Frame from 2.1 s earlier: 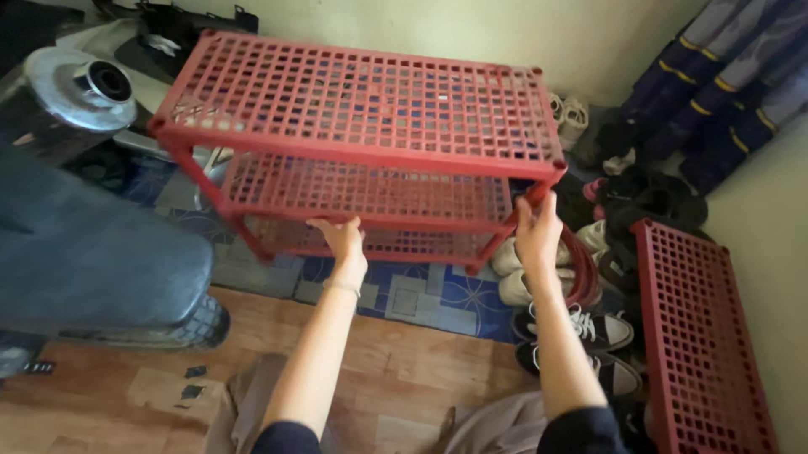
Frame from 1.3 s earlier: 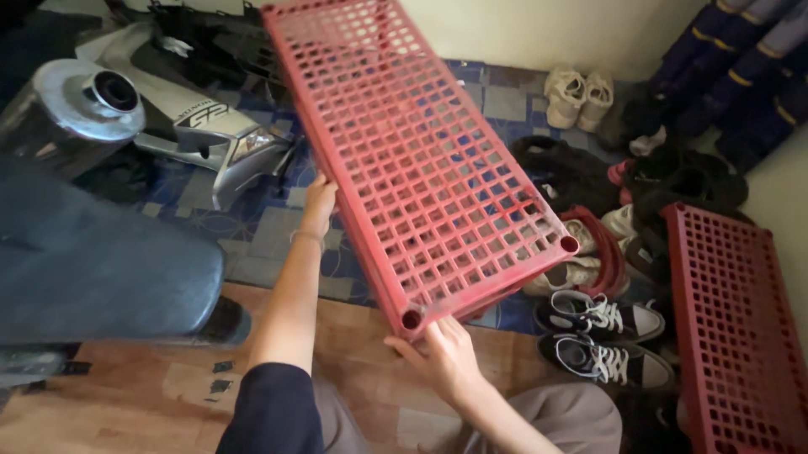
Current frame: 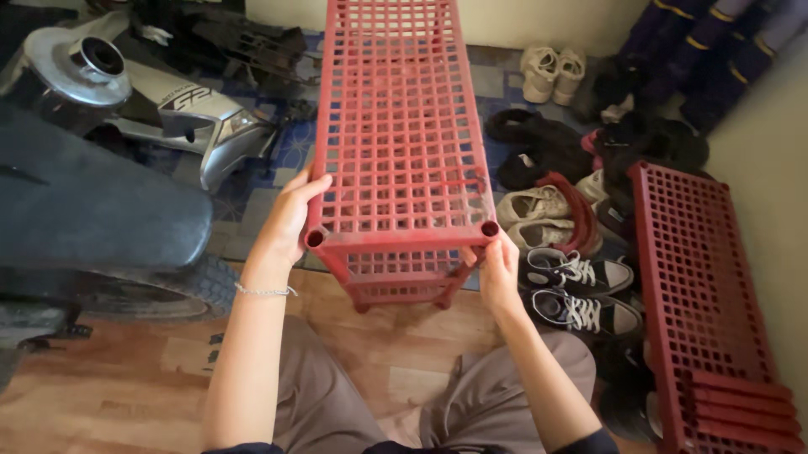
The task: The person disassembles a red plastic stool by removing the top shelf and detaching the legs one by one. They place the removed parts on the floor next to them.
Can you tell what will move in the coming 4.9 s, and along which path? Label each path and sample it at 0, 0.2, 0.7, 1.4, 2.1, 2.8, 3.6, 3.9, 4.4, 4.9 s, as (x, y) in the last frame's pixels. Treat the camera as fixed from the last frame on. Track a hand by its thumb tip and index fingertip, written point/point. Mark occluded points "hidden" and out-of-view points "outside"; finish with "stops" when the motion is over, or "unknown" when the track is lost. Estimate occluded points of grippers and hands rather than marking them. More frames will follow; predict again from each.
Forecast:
red lattice shelf panel: (398, 107) (397, 108) (398, 117) (403, 123) (402, 124) (398, 120) (397, 110) (403, 115) (395, 109) (400, 117)
left hand: (327, 178)/(337, 153) (319, 176)/(332, 159) (323, 189)/(335, 172) (330, 193)/(341, 179) (325, 190)/(335, 174) (336, 193)/(342, 175) (327, 169)/(344, 170) (330, 165)/(347, 166) (318, 160)/(339, 158) (337, 111)/(345, 95)
right hand: (497, 240)/(471, 244) (492, 234)/(469, 249) (394, 299)/(403, 281) (329, 255)/(326, 242) (327, 256)/(318, 248) (502, 211)/(484, 207) (505, 162)/(474, 170) (515, 159)/(481, 165) (498, 94)/(452, 113) (464, 84)/(444, 90)

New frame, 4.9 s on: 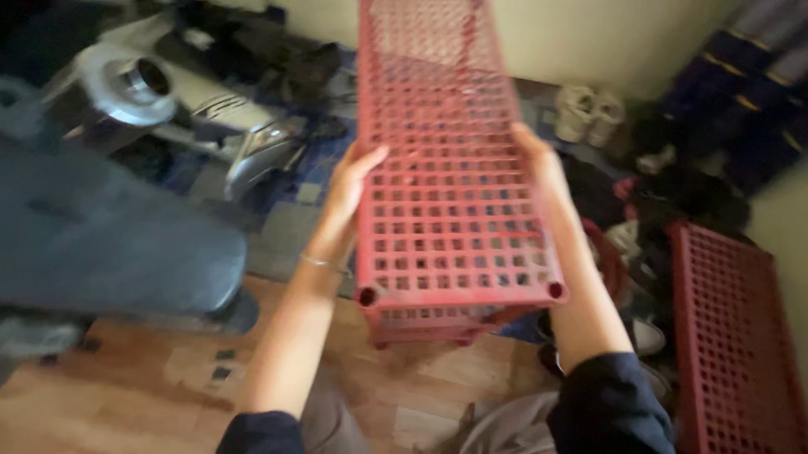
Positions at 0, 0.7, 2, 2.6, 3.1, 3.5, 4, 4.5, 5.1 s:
red lattice shelf panel: (444, 151) (456, 175) (718, 290) (779, 346) (769, 325) (760, 327) (773, 344) (773, 370) (773, 370)
left hand: (382, 144)/(390, 125) (376, 155)/(388, 134) (648, 302)/(640, 282) (744, 360)/(725, 333) (746, 371)/(720, 341) (740, 371)/(714, 343) (750, 392)/(733, 329) (777, 419)/(784, 361) (647, 374)/(664, 324)
right hand: (516, 123)/(491, 124) (545, 130)/(511, 128) outside/(796, 319) outside outside outside outside (795, 412)/outside (691, 387)/(743, 366)

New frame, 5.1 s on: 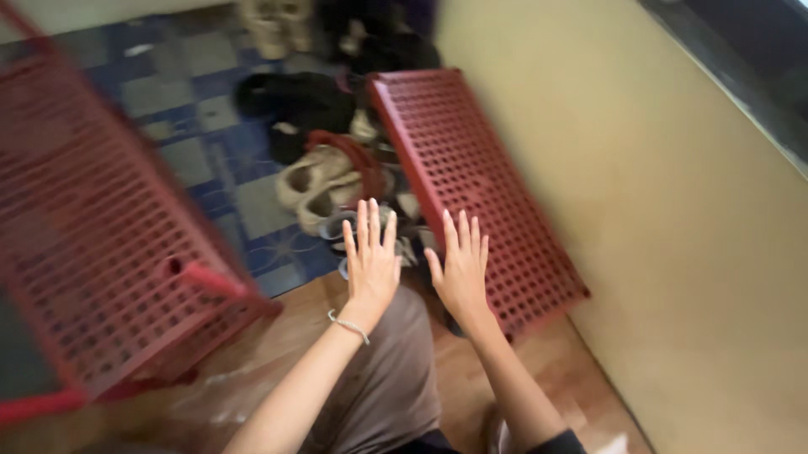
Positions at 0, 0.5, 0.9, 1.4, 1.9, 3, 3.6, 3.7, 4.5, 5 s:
red plastic rack frame: (88, 233) (88, 233) (88, 233) (99, 212) (135, 211) (150, 213) (159, 223) stops
red plastic tube leg: (212, 280) (212, 280) (212, 280) (237, 275) (262, 286) (282, 305) (258, 322) (259, 318) (266, 269) (522, 254)
red plastic tube leg: (35, 406) (35, 406) (35, 406) (48, 395) (71, 386) (6, 435) stops
left hand: (399, 259)/(390, 212) (268, 333)/(255, 304) (164, 385)/(114, 394) (91, 374)/(52, 379) (86, 352)/(98, 366) (227, 370)/(180, 353) (249, 336)/(242, 307) (261, 333)/(246, 307) (257, 272)/(249, 242) (487, 282)/(500, 252)
right hand: (429, 250)/(449, 213) (290, 289)/(294, 238) (228, 313)/(247, 255) (213, 268)/(226, 267) (238, 272)/(249, 287) (258, 308)/(271, 310) (258, 318)/(254, 295) (254, 322)/(262, 297) (312, 299)/(314, 275) (502, 273)/(497, 281)

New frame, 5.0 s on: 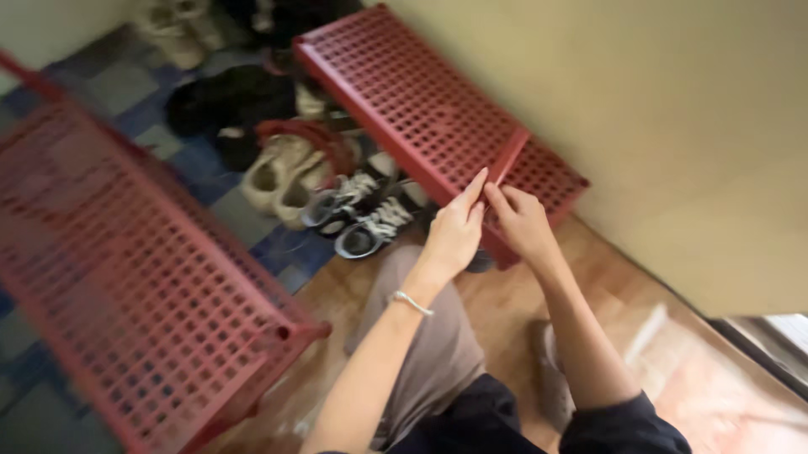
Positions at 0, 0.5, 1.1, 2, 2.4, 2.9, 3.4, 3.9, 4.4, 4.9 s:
red plastic tube leg: (505, 161) (534, 192) (537, 193) (532, 208) stops
left hand: (480, 203)/(482, 169) (524, 207)/(523, 176) (522, 214)/(523, 180) (511, 212)/(495, 156) (345, 270)/(306, 242) outside outside outside outside outside
right hand: (491, 190)/(490, 200) (535, 169)/(535, 194) (542, 173)/(551, 186) (558, 163)/(593, 142) (394, 218)/(416, 162) outside/(34, 445) outside outside outside outside

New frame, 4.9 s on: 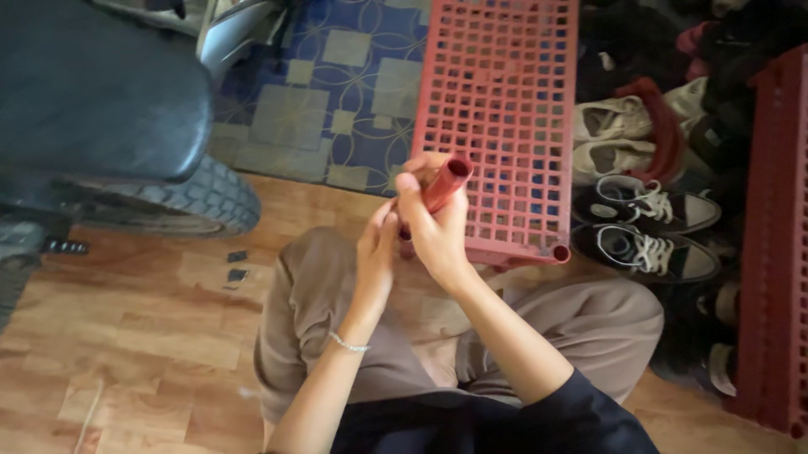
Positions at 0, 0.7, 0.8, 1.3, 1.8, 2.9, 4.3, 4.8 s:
red plastic tube leg: (437, 193) (524, 207) (520, 219) (589, 202) (698, 247) (785, 369) (802, 388) (802, 388)
left hand: (392, 217)/(397, 200) (485, 252)/(485, 216) (485, 259)/(500, 239) (584, 259)/(581, 234) (691, 295)/(697, 266) outside (784, 315)/outside (517, 193)/(508, 132)
right hand: (401, 179)/(411, 168) (581, 180)/(543, 167) (584, 182)/(546, 164) (624, 219)/(618, 189) (759, 266)/(777, 241) outside outside (632, 168)/(675, 128)

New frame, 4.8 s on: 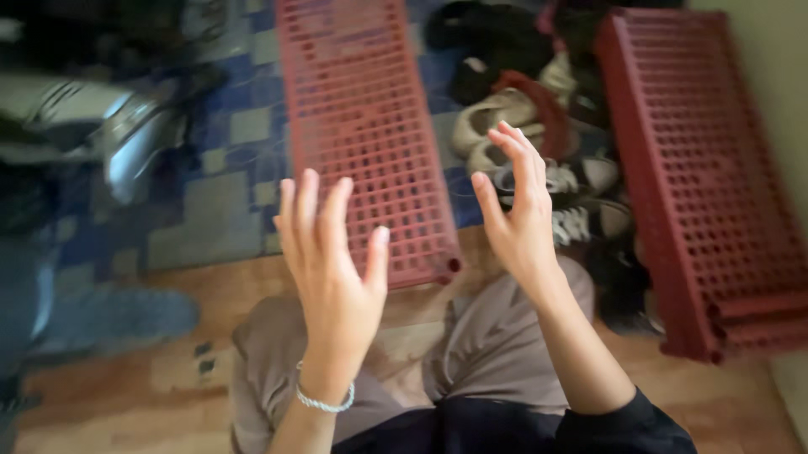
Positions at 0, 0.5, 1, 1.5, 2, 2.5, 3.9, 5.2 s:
red plastic rack frame: (360, 132) (357, 136) (355, 133) (335, 123) (327, 115) (305, 123) (275, 119) (293, 156)
left hand: (380, 234)/(343, 189) (317, 282)/(318, 273) (298, 279)/(300, 272) (224, 231)/(229, 227) (288, 268)/(271, 261) (222, 262)/(192, 237) (117, 214)/(112, 215) (325, 241)/(297, 210)
right hand: (479, 178)/(498, 137) (428, 170)/(429, 153) (423, 178)/(424, 163) (373, 184)/(387, 165) (399, 123)/(410, 111) (358, 149)/(347, 148) (443, 121)/(448, 113) (446, 173)/(463, 146)

